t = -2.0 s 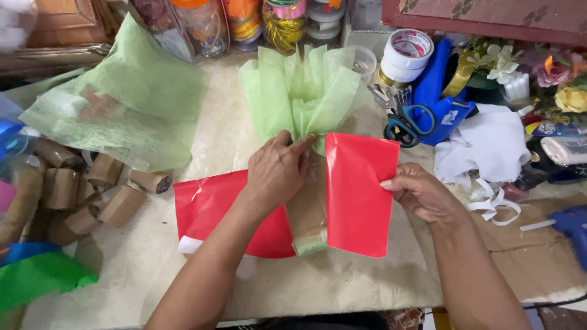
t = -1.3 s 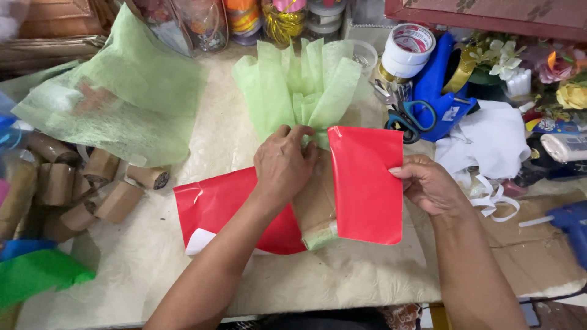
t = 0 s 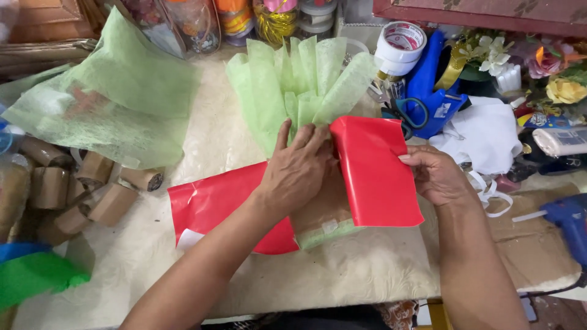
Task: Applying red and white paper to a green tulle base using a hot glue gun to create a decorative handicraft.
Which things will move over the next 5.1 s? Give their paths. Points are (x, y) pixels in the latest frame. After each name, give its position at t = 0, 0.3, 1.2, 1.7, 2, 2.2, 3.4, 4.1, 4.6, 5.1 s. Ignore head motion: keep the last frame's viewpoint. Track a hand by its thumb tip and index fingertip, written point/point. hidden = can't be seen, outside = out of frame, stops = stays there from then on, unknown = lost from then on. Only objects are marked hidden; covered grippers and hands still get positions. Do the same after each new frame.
blue hot glue gun: (569, 215) (569, 215) (569, 215) (569, 215) (571, 215) (570, 213) (432, 207) (432, 229) (426, 223) (432, 235)
left hand: (333, 161)/(327, 144) (334, 170)/(324, 144) (337, 170)/(332, 143) (326, 172)/(328, 154) (341, 183)/(345, 169) (343, 198)/(342, 183) (348, 238)/(341, 203) stops
right hand: (401, 159)/(389, 151) (408, 156)/(398, 148) (430, 135)/(415, 143) (485, 202)/(477, 191) (556, 242)/outside (555, 237)/outside (433, 231)/(436, 235) (434, 248)/(452, 261) (426, 240)/(429, 236) (432, 254)/(450, 256)

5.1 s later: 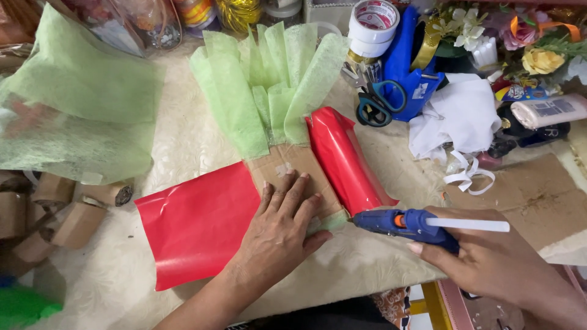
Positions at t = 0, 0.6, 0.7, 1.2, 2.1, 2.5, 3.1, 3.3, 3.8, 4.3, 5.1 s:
blue hot glue gun: (410, 225) (404, 221) (403, 221) (380, 192) (361, 163) (367, 176) (376, 162) (349, 136) (338, 121) (347, 133) (350, 150)
right hand: (412, 243)/(430, 243) (402, 238)/(414, 234) (402, 239)/(417, 236) (385, 214)/(395, 207) (367, 185)/(383, 187) (373, 197)/(382, 186) (377, 185)/(383, 173) (352, 157)/(369, 155) (337, 139)/(352, 137) (347, 153)/(359, 153) (356, 173)/(371, 169)

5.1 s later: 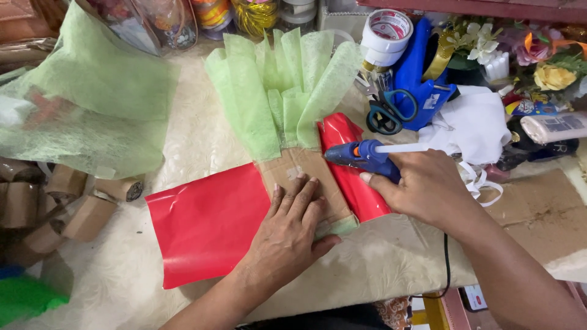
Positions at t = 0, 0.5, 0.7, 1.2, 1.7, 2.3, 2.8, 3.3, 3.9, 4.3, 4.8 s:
blue hot glue gun: (366, 157) (372, 174) (377, 181) (387, 197) (402, 222) (415, 231) (410, 234) (420, 240) (530, 254) (561, 209) (553, 210)
right hand: (370, 179)/(385, 176) (379, 193)/(382, 178) (384, 202)/(389, 188) (390, 216)/(399, 208) (406, 240)/(420, 234) (411, 247)/(422, 241) (408, 251)/(409, 233) (413, 254)/(430, 252) (503, 265)/(520, 254) (553, 234)/(583, 214) (419, 246)/(403, 230)

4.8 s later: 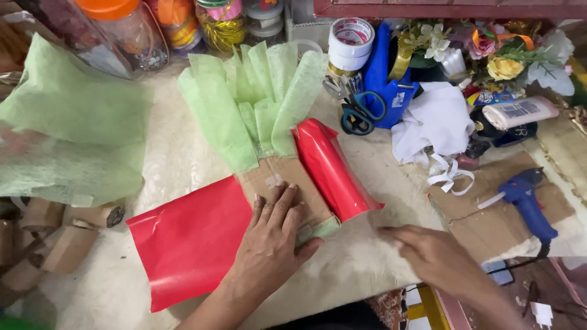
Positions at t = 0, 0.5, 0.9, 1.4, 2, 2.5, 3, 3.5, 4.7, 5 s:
green tulle bouquet with cardboard base and red-white paper: (271, 171) (273, 169) (273, 169) (269, 170) (263, 172) (258, 172) (256, 173) (255, 172) stops
left hand: (321, 241)/(301, 211) (322, 240)/(301, 209) (321, 239)/(300, 208) (319, 241)/(299, 209) (314, 241)/(299, 211) (255, 153)/(255, 148) (251, 146)/(263, 146) (243, 129)/(248, 139) (228, 171)/(228, 159) (227, 174)/(223, 156)
right hand: (400, 240)/(385, 227) (341, 213)/(332, 205) (331, 183)/(323, 174) (293, 176)/(284, 160) (295, 171)/(282, 148) (291, 172)/(278, 149) (279, 184)/(275, 155) (269, 192)/(276, 156) (252, 201)/(265, 156) (256, 200)/(266, 156)

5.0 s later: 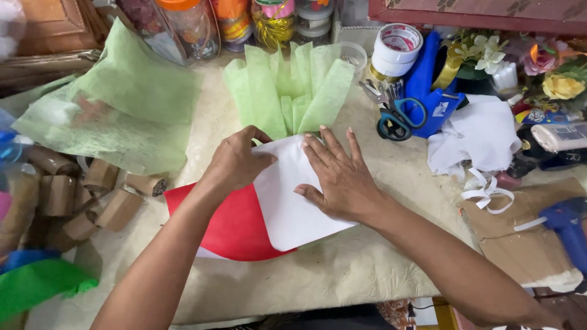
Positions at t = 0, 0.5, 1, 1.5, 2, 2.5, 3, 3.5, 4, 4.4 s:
left hand: (267, 162)/(266, 145) (293, 182)/(288, 164) stops
right hand: (293, 189)/(306, 150) (296, 188)/(306, 149) (316, 162)/(327, 141) (313, 165)/(322, 138) (309, 167)/(321, 137) (307, 167)/(319, 137) (307, 162)/(322, 138) (313, 158)/(319, 138) (308, 160)/(319, 140) (346, 137)/(326, 136)

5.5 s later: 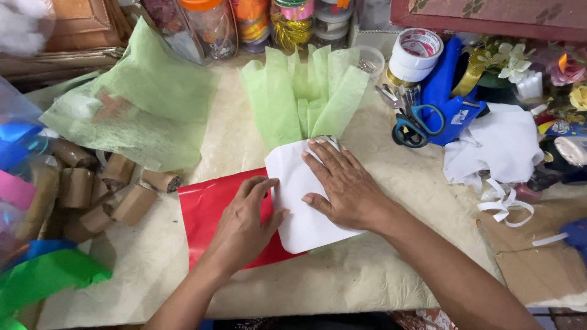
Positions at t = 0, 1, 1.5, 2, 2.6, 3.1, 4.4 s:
left hand: (282, 214)/(277, 182) (278, 185)/(277, 162) (287, 173)/(270, 152) (241, 187)/(234, 166) (272, 228)/(267, 236) (290, 206)/(287, 205) (311, 174)/(317, 168)
right hand: (302, 198)/(304, 158) (289, 231)/(278, 182) (295, 226)/(281, 180) (303, 223)/(282, 170) (356, 182)/(307, 170) (371, 185)/(318, 179) (366, 190)/(346, 161)

